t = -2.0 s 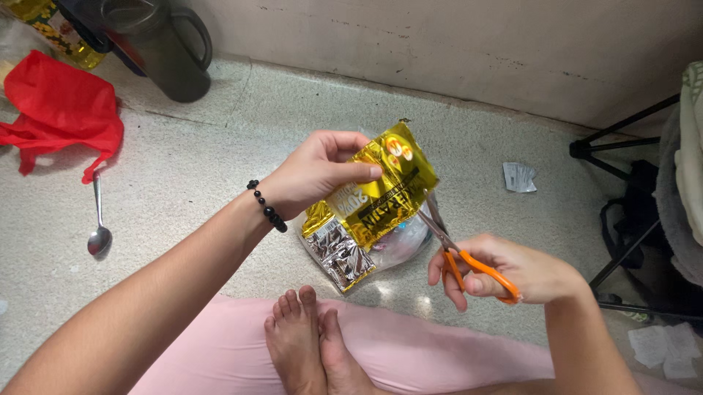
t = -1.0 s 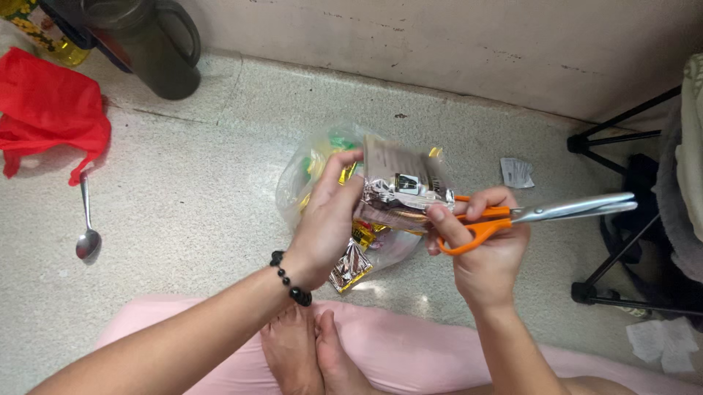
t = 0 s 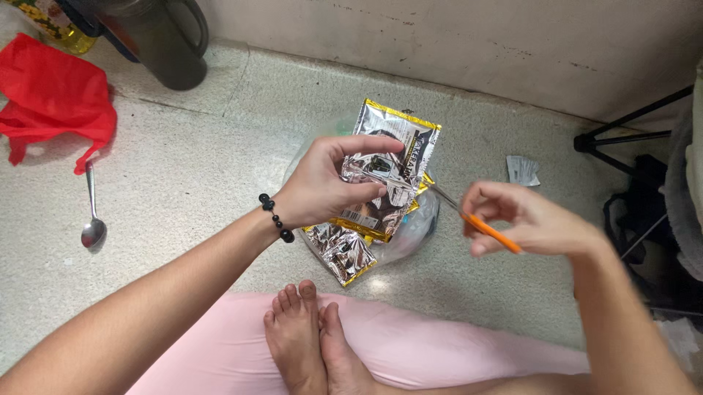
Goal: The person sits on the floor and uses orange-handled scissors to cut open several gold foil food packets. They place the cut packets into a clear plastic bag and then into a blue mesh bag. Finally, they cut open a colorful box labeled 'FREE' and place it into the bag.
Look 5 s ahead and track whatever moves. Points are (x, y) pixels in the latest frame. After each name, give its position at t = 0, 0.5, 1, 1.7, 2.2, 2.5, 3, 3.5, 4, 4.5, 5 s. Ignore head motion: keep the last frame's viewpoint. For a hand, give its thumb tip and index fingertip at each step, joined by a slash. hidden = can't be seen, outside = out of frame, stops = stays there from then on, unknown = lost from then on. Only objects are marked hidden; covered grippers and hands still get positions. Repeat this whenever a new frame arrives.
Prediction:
orange-handled scissors: (467, 216) (469, 218) (465, 220) (467, 222) (467, 226) (466, 228) (467, 230) (463, 230) (455, 227) (452, 226) (447, 224)
gold and silver foil packet: (387, 170) (394, 176) (397, 179) (398, 182) (398, 184) (398, 189) (398, 193) (403, 195) (401, 193) (402, 193) (407, 196)
left hand: (382, 192)/(402, 148) (386, 198)/(408, 152) (387, 199)/(411, 155) (390, 200)/(413, 154) (391, 205)/(416, 155) (394, 216)/(416, 160) (395, 218)/(421, 163) (398, 222)/(423, 166) stops
right hand: (471, 255)/(464, 227) (483, 260)/(480, 233) (481, 263)/(481, 234) (479, 266)/(489, 240) (481, 268)/(484, 243) (483, 269)/(484, 244) (483, 274)/(488, 247) (477, 277)/(482, 250) (467, 269)/(474, 245) (459, 268)/(472, 244) (455, 266)/(464, 241)

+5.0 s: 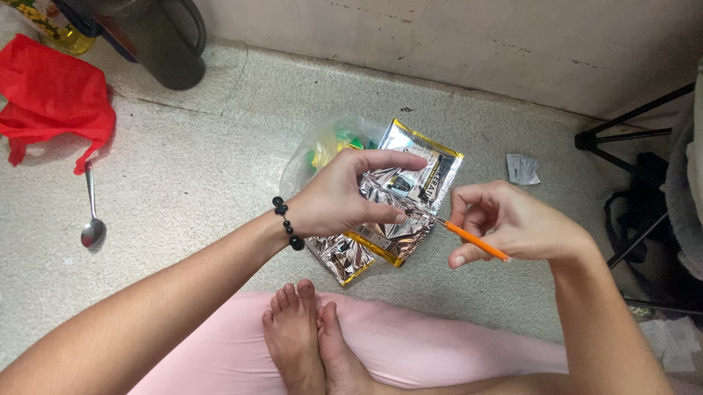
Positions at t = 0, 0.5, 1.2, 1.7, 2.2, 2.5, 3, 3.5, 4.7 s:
orange-handled scissors: (446, 223) (443, 221) (447, 225) (438, 223) (455, 203) (454, 200) (457, 180) (502, 176) (471, 145)
gold and silver foil packet: (405, 194) (411, 192) (421, 203) (425, 205) (395, 178) (402, 180) (397, 181) (403, 173) (435, 162)
left hand: (402, 222)/(426, 165) (404, 221)/(426, 164) (415, 236)/(442, 173) (410, 241)/(439, 181) (408, 194)/(405, 146) (400, 202)/(406, 164) (399, 192)/(405, 175) (368, 168)/(347, 129) (388, 201)/(375, 159)
right hand: (454, 264)/(463, 240) (451, 264)/(458, 237) (457, 270)/(450, 233) (447, 263)/(441, 230) (410, 225)/(436, 194) (417, 203)/(445, 184) (419, 184)/(449, 174) (463, 175)/(485, 171) (445, 150)/(475, 133)

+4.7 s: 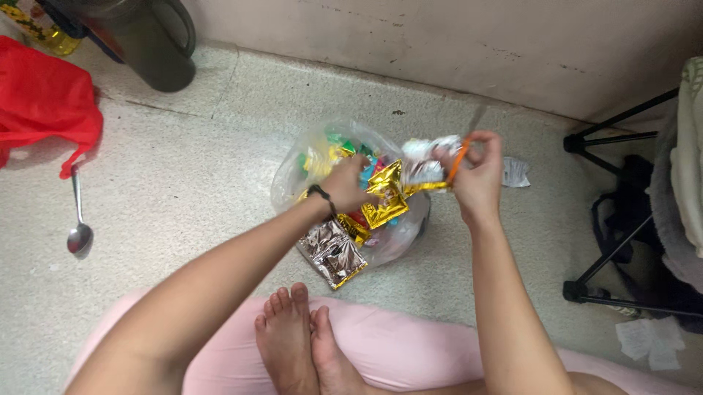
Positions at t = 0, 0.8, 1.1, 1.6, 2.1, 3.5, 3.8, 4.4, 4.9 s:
orange-handled scissors: (464, 148) (408, 167) (413, 157) (412, 148) (412, 132) (439, 170) (429, 174) (402, 155) (458, 172)
gold and silver foil packet: (428, 165) (391, 194) (386, 187) (389, 174) (390, 159) hidden hidden hidden hidden
gold and silver foil packet: (332, 253) (332, 253) (332, 253) (332, 253) (332, 253) (377, 185) (389, 196) (380, 179) (375, 180)
left hand: (381, 203)/(369, 161) (378, 159)/(379, 164) (393, 188)/(393, 160) (388, 179)/(383, 151) (377, 157)/(382, 130) (352, 197)/(364, 181) (358, 210)/(370, 197) (357, 167)/(362, 166) (354, 170)/(355, 175)
right hand: (438, 153)/(468, 136) (393, 178)/(415, 160) (394, 167)/(414, 153) (401, 170)/(418, 143) (397, 155)/(412, 127) (410, 177)/(422, 166) (399, 192)/(414, 175) (381, 170)/(385, 154) (444, 161)/(450, 154)

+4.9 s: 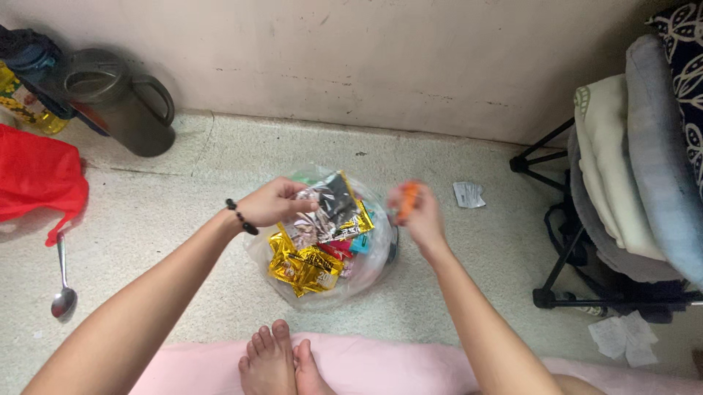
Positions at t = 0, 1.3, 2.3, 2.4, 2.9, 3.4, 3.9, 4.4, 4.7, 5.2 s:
orange-handled scissors: (408, 200) (387, 248) (370, 233) (364, 229) (401, 263) (383, 234) (387, 231) (391, 236) (389, 237) (387, 186)
gold and silver foil packet: (327, 212) (336, 199) (333, 193) (330, 190) (327, 196) (334, 194) (330, 196) (331, 202) (329, 200) (323, 228)
left hand: (316, 206)/(318, 211) (326, 206)/(338, 182) (324, 193)/(335, 171) (324, 195)/(335, 170) (325, 204)/(338, 178) (332, 207)/(347, 172) (336, 201)/(349, 180) (338, 203)/(348, 187) (335, 210)/(349, 181) (325, 204)/(334, 208)
right hand: (393, 191)/(399, 185) (380, 272)/(384, 265) (373, 257)/(365, 249) (371, 258)/(366, 251) (403, 289)/(408, 288) (388, 253)/(385, 256) (391, 253)/(385, 256) (399, 264)/(392, 260) (398, 265)/(390, 260) (386, 209)/(375, 202)

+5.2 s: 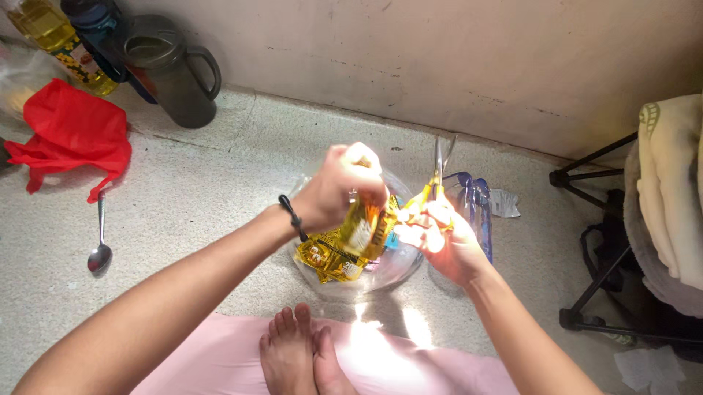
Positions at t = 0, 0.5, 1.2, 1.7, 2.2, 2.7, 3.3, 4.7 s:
orange-handled scissors: (436, 187) (464, 190) (467, 189) (455, 190) (440, 218) (452, 248) (449, 249) (451, 255)
gold and silver foil packet: (371, 223) (383, 211) (396, 188) (382, 213) (379, 208) (379, 206) (382, 209) (389, 214)
left hand: (373, 197)/(383, 203) (372, 188)/(361, 144) (385, 202)/(396, 167) (381, 207)/(371, 136) (375, 204)/(380, 159) (375, 204)/(378, 153) (379, 208)/(384, 153) (385, 212)/(396, 169)
right hand: (432, 210)/(420, 202) (419, 217)/(427, 204) (422, 209)/(435, 202) (421, 212)/(424, 204) (436, 248)/(433, 239) (461, 277)/(467, 277) (459, 276)/(465, 278) (460, 280)/(470, 284)

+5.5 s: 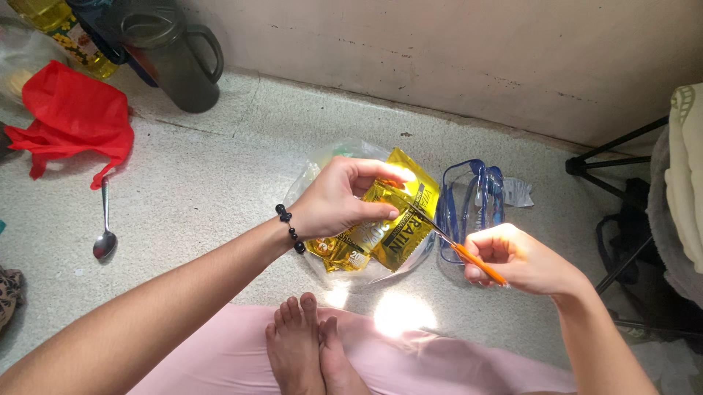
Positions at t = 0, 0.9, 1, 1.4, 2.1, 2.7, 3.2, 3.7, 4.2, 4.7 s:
orange-handled scissors: (455, 245) (450, 250) (449, 250) (448, 247) (444, 245) (442, 245) (510, 199) (491, 196) (465, 212) (469, 227)
gold and silver foil packet: (400, 208) (403, 214) (403, 213) (408, 214) (411, 219) (411, 225) (404, 233) (400, 207) (396, 199) (404, 206)
left hand: (394, 216)/(408, 185) (395, 227)/(411, 190) (394, 226)/(412, 189) (398, 226)/(416, 190) (405, 233)/(422, 192) (409, 243)/(428, 200) (402, 243)/(424, 203) (377, 184)/(371, 171) (378, 191)/(386, 185) (371, 187)/(378, 184)
right hand: (466, 275)/(483, 276) (460, 279)/(482, 279) (459, 279)/(478, 281) (456, 277)/(481, 279) (452, 274)/(480, 280) (450, 274)/(473, 278) (486, 232)/(478, 223) (438, 206)/(457, 197) (416, 207)/(439, 208) (423, 217)/(442, 219)

